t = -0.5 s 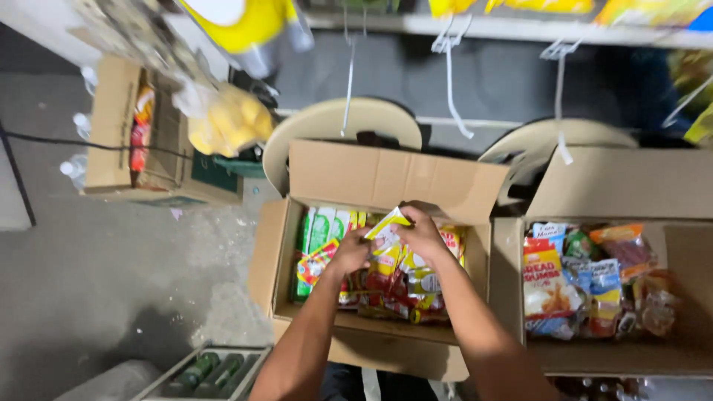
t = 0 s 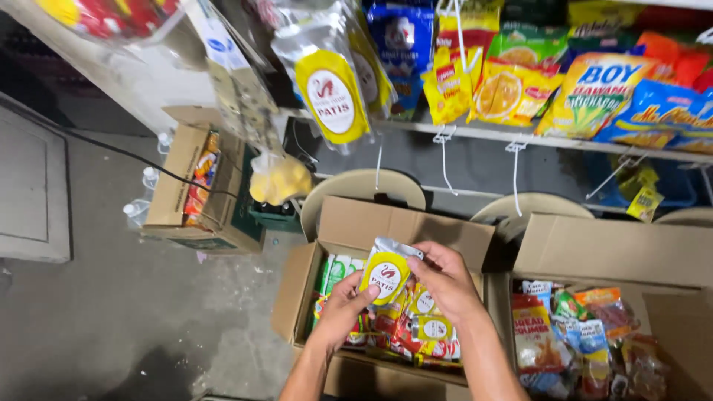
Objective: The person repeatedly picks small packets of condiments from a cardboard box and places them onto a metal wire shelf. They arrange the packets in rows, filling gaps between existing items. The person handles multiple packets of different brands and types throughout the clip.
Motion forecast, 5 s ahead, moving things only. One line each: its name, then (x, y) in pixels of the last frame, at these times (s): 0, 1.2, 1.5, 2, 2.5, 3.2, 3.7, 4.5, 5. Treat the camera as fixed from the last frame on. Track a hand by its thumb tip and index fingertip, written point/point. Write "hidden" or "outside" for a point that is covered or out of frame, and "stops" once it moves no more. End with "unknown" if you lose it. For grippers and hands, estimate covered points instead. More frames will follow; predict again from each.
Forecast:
yellow and silver Patis fish sauce pouch: (385, 276) (124, 176) (135, 162) (170, 137) (160, 125) (181, 115) (242, 111) (274, 120) (323, 142)
left hand: (379, 291)/(385, 279) (271, 94)/(267, 68) (277, 90)/(279, 53) (286, 80)/(298, 55) (287, 61)/(308, 51) (301, 54)/(312, 45) (294, 76)/(273, 66) (275, 82)/(294, 46) (321, 127)/(318, 105)
right hand: (408, 264)/(404, 257) (309, 74)/(312, 62) (314, 73)/(319, 60) (313, 62)/(321, 56) (297, 47)/(299, 51) (303, 47)/(305, 36) (311, 116)/(351, 57) (323, 115)/(344, 67) (347, 159)/(371, 105)

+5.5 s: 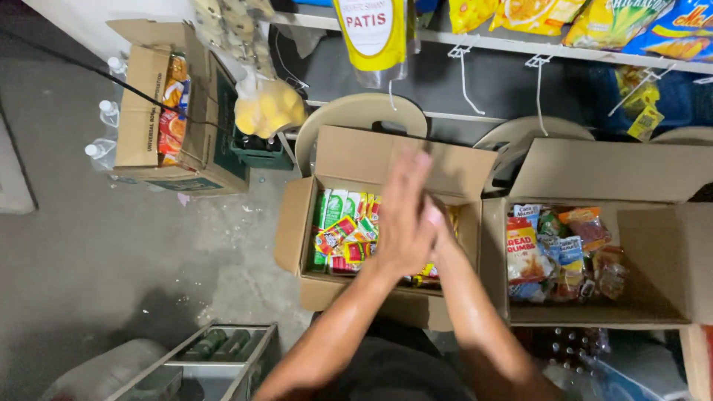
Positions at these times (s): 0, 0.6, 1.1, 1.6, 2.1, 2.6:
yellow and silver Patis fish sauce pouch: (418, 255) (418, 255) (416, 254) (407, 267) (416, 243) (372, 246)
left hand: (422, 201)/(406, 158) (384, 270)/(374, 259) (407, 266)/(394, 251) (394, 262)/(384, 266) (382, 256)/(383, 251) (350, 206)/(334, 165)
right hand: (421, 185)/(405, 178) (433, 259)/(429, 258) (415, 267)/(427, 254) (403, 263)/(404, 257) (426, 220)/(423, 212) (388, 166)/(383, 160)

